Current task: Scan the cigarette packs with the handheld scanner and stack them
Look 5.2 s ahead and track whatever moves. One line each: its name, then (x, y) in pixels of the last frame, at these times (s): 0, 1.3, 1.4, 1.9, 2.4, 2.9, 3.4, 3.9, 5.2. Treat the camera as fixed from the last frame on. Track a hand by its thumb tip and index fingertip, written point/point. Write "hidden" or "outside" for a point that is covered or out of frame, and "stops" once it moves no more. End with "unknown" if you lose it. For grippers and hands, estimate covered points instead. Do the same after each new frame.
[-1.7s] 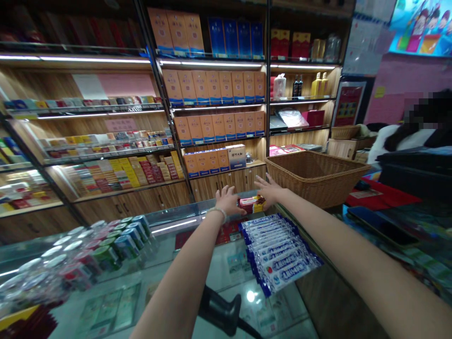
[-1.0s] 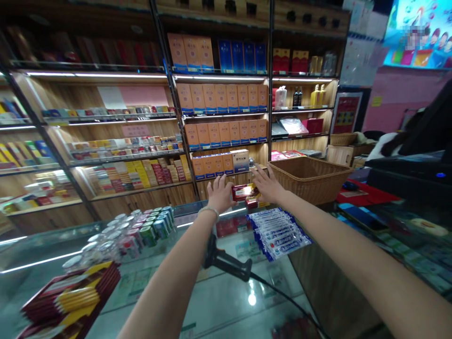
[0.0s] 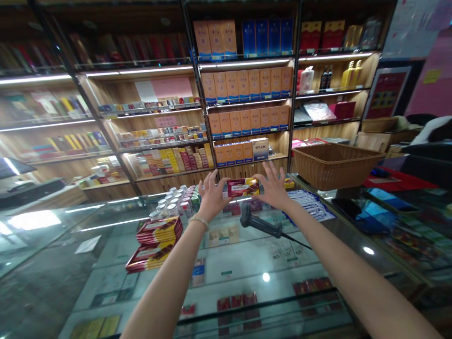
red and yellow flat pack: (243, 187) (237, 202) (238, 200) (238, 204) (239, 205) (237, 203) (240, 201) (242, 202) (231, 199)
left hand: (230, 198)/(228, 181) (224, 212)/(221, 191) (223, 210)/(221, 191) (242, 211)/(232, 203) (243, 210)/(239, 207) (232, 206)/(233, 208) (225, 203)/(228, 204) (235, 211)/(223, 187) (226, 212)/(221, 196)
right hand: (252, 194)/(255, 178) (244, 212)/(249, 193) (244, 211)/(249, 193) (242, 215)/(246, 196) (239, 213)/(238, 197) (234, 211)/(236, 195) (246, 209)/(248, 192) (250, 208)/(252, 193) (246, 231)/(255, 202)

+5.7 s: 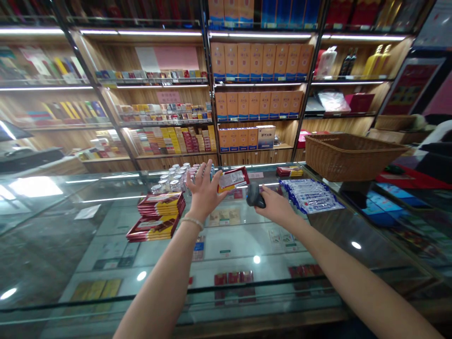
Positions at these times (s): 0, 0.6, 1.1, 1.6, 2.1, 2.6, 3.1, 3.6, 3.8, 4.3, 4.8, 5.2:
red and yellow flat pack: (232, 179) (227, 179) (227, 179) (227, 179) (227, 179) (227, 179) (233, 180) (241, 185) (242, 184) stops
black handheld barcode scanner: (264, 200) (259, 199) (257, 204) (258, 197) (263, 196) (260, 204) (264, 210) stops
left hand: (227, 191)/(223, 174) (222, 190)/(216, 175) (223, 192)/(217, 175) (223, 189)/(217, 174) (223, 190)/(217, 175) (223, 190)/(217, 174) (228, 190)/(221, 175) (233, 195)/(230, 177) (232, 195)/(231, 174) (236, 194)/(237, 181) (244, 188)/(240, 186) (246, 190)/(241, 195)
right hand: (257, 207)/(258, 197) (253, 211)/(250, 199) (250, 215)/(248, 203) (255, 209)/(257, 194) (261, 204)/(260, 193) (259, 213)/(258, 200) (254, 193)/(257, 172) (253, 195)/(252, 174) (251, 196)/(251, 174) (245, 198)/(251, 175) (244, 195)/(250, 175) (241, 197)/(243, 179)

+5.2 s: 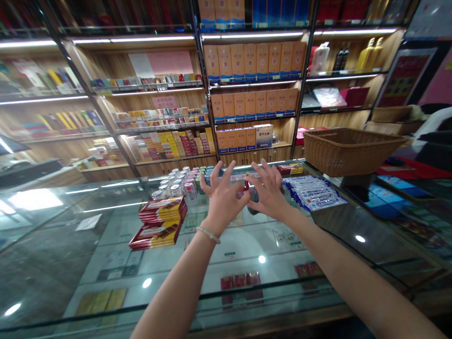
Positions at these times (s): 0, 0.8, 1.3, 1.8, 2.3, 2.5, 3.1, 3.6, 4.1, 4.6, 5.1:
red and yellow flat pack: (246, 186) (249, 183) (251, 181) (245, 182) (200, 199) (180, 209) (154, 236) (155, 240) (153, 231) stops
left hand: (247, 191)/(243, 196) (234, 183)/(235, 189) (238, 194)/(236, 171) (227, 194)/(229, 174) (181, 213)/(182, 188) (160, 223)/(162, 198) (135, 253)/(139, 227) (137, 253)/(142, 234) (138, 249)/(141, 234) (148, 240)/(142, 211) (183, 222)/(179, 197)
right hand: (243, 198)/(244, 180) (258, 190)/(260, 173) (260, 189)/(262, 173) (254, 191)/(256, 173) (214, 207)/(214, 186) (195, 217)/(196, 195) (166, 247)/(171, 223) (166, 249)/(171, 228) (166, 245)/(173, 231) (172, 233)/(172, 207) (204, 215)/(202, 191)

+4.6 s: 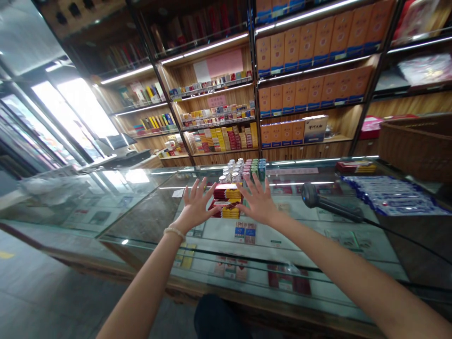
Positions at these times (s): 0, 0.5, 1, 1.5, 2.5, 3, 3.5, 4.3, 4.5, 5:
red and yellow flat pack: (357, 166) (357, 166) (357, 166) (357, 166) (357, 166) (357, 166) (357, 166) (357, 166) (352, 157) (353, 154)
left hand: (220, 206)/(215, 185) (245, 198)/(243, 177) (279, 181)/(274, 162) (305, 174)/(298, 157) (317, 166)/(308, 149) (340, 157)/(327, 140) (349, 156)/(332, 143) (344, 165)/(335, 153) stops
right hand: (238, 204)/(237, 184) (263, 195)/(262, 174) (298, 183)/(298, 162) (329, 177)/(330, 158) (343, 169)/(346, 150) (374, 156)/(377, 139) (367, 158)/(369, 144) (364, 166)/(356, 154) (362, 166)/(355, 157) (365, 163)/(356, 151)

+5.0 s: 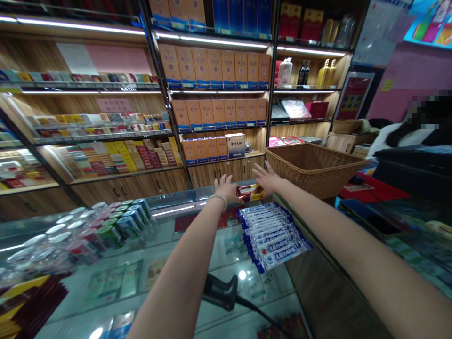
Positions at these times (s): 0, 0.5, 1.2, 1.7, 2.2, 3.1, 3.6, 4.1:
red and yellow flat pack: (250, 190) (240, 184) (203, 206) (166, 224) (153, 249) (134, 278) (140, 276) (135, 284)
left hand: (244, 203)/(239, 188) (230, 199)/(227, 180) (191, 218)/(190, 193) (156, 236)/(155, 207) (143, 260)/(142, 229) (153, 268)/(152, 236) (160, 269)/(157, 234) (150, 266)/(151, 252)
right hand: (263, 196)/(256, 183) (254, 192)/(250, 174) (226, 209)/(224, 185) (202, 221)/(201, 197) (195, 239)/(193, 216) (164, 284)/(161, 242) (155, 287)/(160, 238) (170, 263)/(170, 237)

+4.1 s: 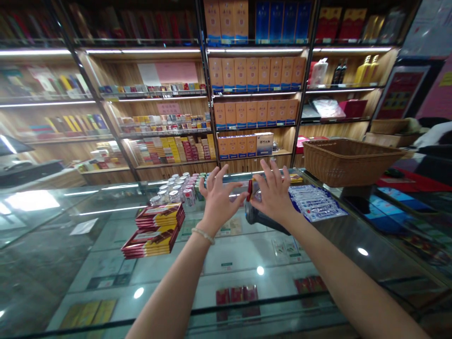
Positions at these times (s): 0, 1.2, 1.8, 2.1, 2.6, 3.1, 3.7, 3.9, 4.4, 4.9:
red and yellow flat pack: (250, 189) (248, 186) (247, 189) (242, 188) (234, 186) (233, 188) stops
black handheld barcode scanner: (265, 218) (265, 218) (265, 218) (265, 218) (265, 218) (262, 213) (263, 208) (261, 210) stops
left hand: (244, 192)/(240, 188) (233, 188)/(232, 184) (238, 202)/(240, 180) (234, 199)/(234, 182) (226, 198)/(224, 182) stops
right hand: (251, 196)/(253, 179) (257, 194)/(259, 177) (255, 197)/(255, 180) (251, 197)/(251, 173) (253, 229)/(261, 199) (263, 223)/(261, 210) (254, 218)/(255, 207) (252, 221)/(251, 209) (249, 223)/(251, 208) (257, 220)/(256, 204)

